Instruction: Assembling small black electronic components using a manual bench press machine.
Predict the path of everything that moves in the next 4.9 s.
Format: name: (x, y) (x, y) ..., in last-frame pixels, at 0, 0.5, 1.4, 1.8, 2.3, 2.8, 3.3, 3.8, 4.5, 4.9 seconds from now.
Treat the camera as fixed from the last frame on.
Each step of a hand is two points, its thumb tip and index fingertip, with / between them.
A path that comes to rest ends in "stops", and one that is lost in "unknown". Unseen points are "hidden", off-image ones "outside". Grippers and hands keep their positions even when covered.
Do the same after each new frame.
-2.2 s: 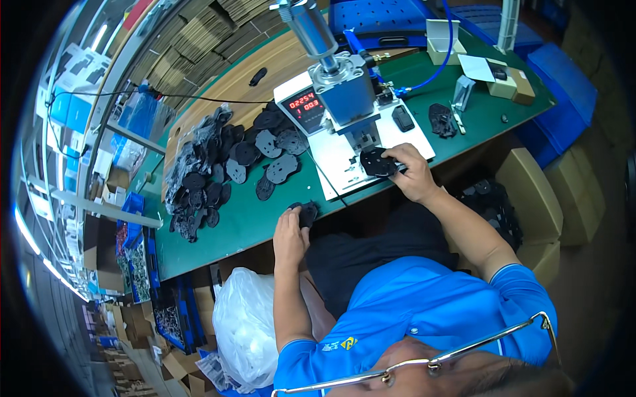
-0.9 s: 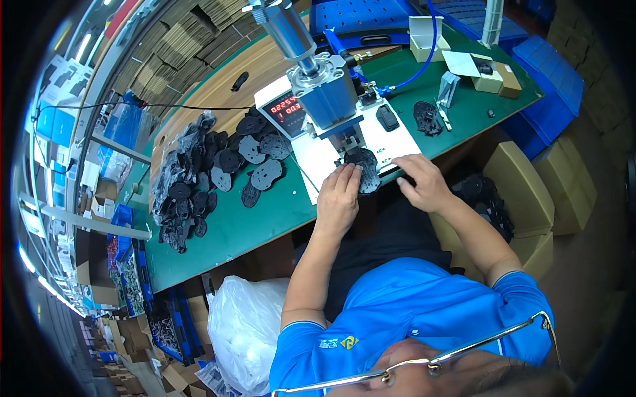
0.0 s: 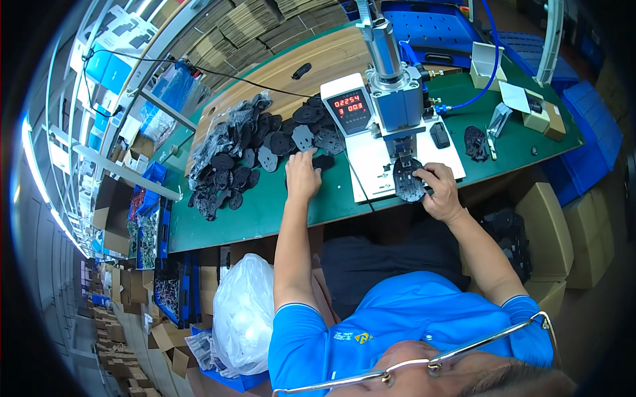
black oval plastic plate: (408, 179) (408, 181) (419, 176) (487, 202) (518, 224) hidden hidden hidden hidden hidden
black oval plastic plate: (320, 163) (311, 212) (376, 195) (413, 177) (412, 176) (411, 177) (413, 178) (409, 180) (418, 181) (409, 181)
black oval plastic plate: (297, 176) (297, 176) (297, 176) (297, 176) (297, 176) (297, 176) (297, 176) (297, 176) (322, 197) (316, 212)
left hand: (318, 170)/(314, 153) (310, 213)/(306, 214) (357, 210)/(362, 197) (395, 192)/(408, 178) (383, 193)/(402, 177) (381, 196)/(401, 178) (394, 193)/(406, 179) (381, 197)/(382, 172) (329, 214)/(313, 197) (310, 219)/(308, 208)
right hand: (423, 189)/(418, 173) (418, 191)/(417, 174) (424, 183)/(425, 170) (484, 208)/(489, 196) (514, 224)/(514, 222) (502, 209)/(504, 200) (446, 193)/(441, 178) (424, 190)/(418, 174) (405, 191)/(408, 174) (399, 195)/(401, 176)

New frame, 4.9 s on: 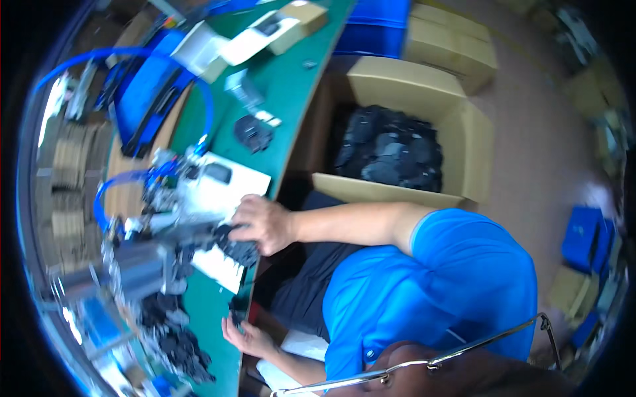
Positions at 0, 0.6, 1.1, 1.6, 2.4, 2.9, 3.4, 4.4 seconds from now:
black oval plastic plate: (237, 246) (255, 219) hidden hidden hidden hidden hidden hidden
black oval plastic plate: (237, 313) (232, 270) (233, 243) (237, 242) (238, 243) (239, 239) (239, 239) (266, 269)
black oval plastic plate: (181, 262) (181, 262) (181, 262) (181, 262) (181, 262) (181, 262) (195, 269) (215, 289)
left hand: (240, 321)/(230, 316) (240, 283)/(230, 275) (247, 248)/(238, 237) (249, 250)/(240, 237) (251, 258)/(236, 243) (188, 270)/(170, 256) (206, 274)/(194, 270) (235, 281)/(218, 281)
right hand: (255, 245)/(236, 238) (268, 218)/(253, 209) (416, 123)/(415, 112) (338, 150)/(325, 136) (265, 224)/(243, 221) (263, 219)/(243, 221) (262, 217)/(244, 220) (284, 256)/(276, 252)

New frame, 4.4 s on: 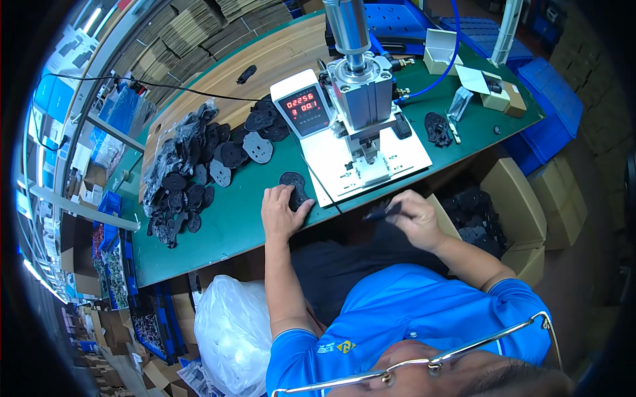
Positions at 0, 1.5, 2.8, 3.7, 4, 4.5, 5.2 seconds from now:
black oval plastic plate: (383, 211) (375, 175) (374, 175) (374, 175) (374, 175) (374, 174) (366, 218)
right hand: (387, 219)/(387, 210) (397, 173)/(386, 162) (390, 182)/(376, 167) (387, 183)/(376, 167) (386, 182)/(376, 167) (389, 181)/(376, 166) (381, 212)/(367, 206)

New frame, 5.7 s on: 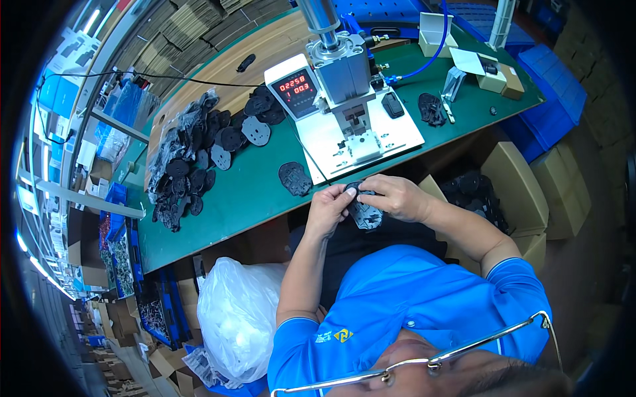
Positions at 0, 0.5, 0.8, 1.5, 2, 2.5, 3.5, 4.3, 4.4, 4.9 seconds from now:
black oval plastic plate: (365, 206) (366, 208) (366, 220) (468, 126) (525, 200) (512, 220) hidden hidden hidden hidden
black oval plastic plate: (295, 179) (295, 179) (295, 179) (295, 179) (295, 179) (295, 179) (335, 178) (367, 154) stops
left hand: (353, 188)/(355, 193) (350, 188)/(355, 198) (354, 198)/(352, 202) (264, 27)/(253, 13) (268, 147)/(265, 139) (276, 190)/(264, 175) (322, 196)/(329, 178) (358, 169)/(365, 151) stops
right hand: (374, 203)/(363, 196) (375, 204)/(366, 198) (378, 209)/(369, 206) (465, 130)/(464, 121) (522, 205)/(525, 201) (511, 225)/(513, 227) (391, 148)/(386, 140) (383, 166)/(374, 145) stops

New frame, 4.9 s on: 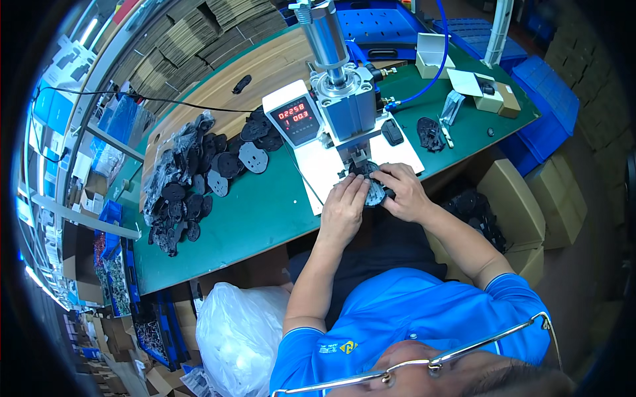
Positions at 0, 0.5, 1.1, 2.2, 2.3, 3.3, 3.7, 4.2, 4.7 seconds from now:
black oval plastic plate: (369, 184) (373, 184) (371, 181) (366, 184) (366, 183) (373, 181) (458, 198) hidden hidden
black oval plastic plate: (253, 157) (253, 157) (253, 157) (264, 177) (263, 176) (334, 196) (367, 182) stops
left hand: (357, 199)/(366, 180) (360, 197)/(368, 177) (316, 189)/(310, 174) (272, 179)/(264, 171) (271, 178)/(263, 171) (324, 207)/(328, 194) (354, 196)/(363, 179) stops
right hand: (382, 196)/(374, 174) (387, 193)/(377, 172) (385, 190)/(379, 172) (382, 189)/(373, 174) (383, 190)/(373, 174) (383, 186)/(380, 172) (460, 203)/(464, 193) (466, 196)/(472, 178) (388, 189)/(375, 174)

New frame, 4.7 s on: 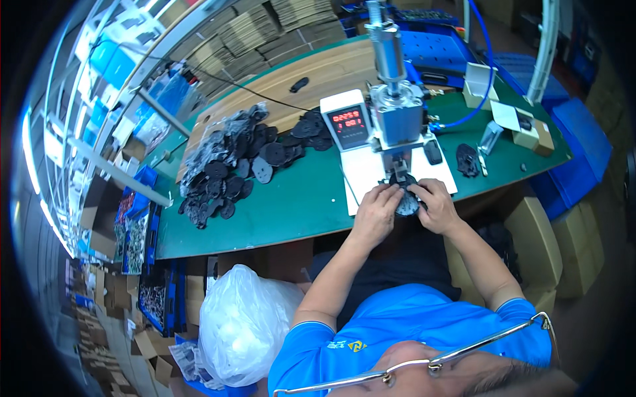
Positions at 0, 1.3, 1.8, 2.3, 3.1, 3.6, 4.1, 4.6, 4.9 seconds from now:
black oval plastic plate: (405, 195) (403, 193) (403, 193) (448, 224) hidden hidden hidden hidden hidden
black oval plastic plate: hidden (319, 160) (317, 173) (383, 209) (403, 192) stops
black oval plastic plate: hidden (298, 145) (298, 145) (298, 145) (298, 145) (298, 145) (300, 143) (313, 176) (328, 195)
left hand: (389, 207)/(401, 190) (325, 178)/(315, 168) (314, 180)/(309, 179) (367, 212)/(375, 205) (388, 203)/(398, 193) (342, 177)/(335, 161) (313, 147)/(295, 145) (313, 184)/(313, 169) (339, 214)/(332, 200)
right hand: (421, 204)/(412, 187) (418, 202)/(416, 187) (415, 201)/(410, 187) (451, 230)/(454, 217) (436, 212)/(432, 191) (416, 202)/(412, 188) stops

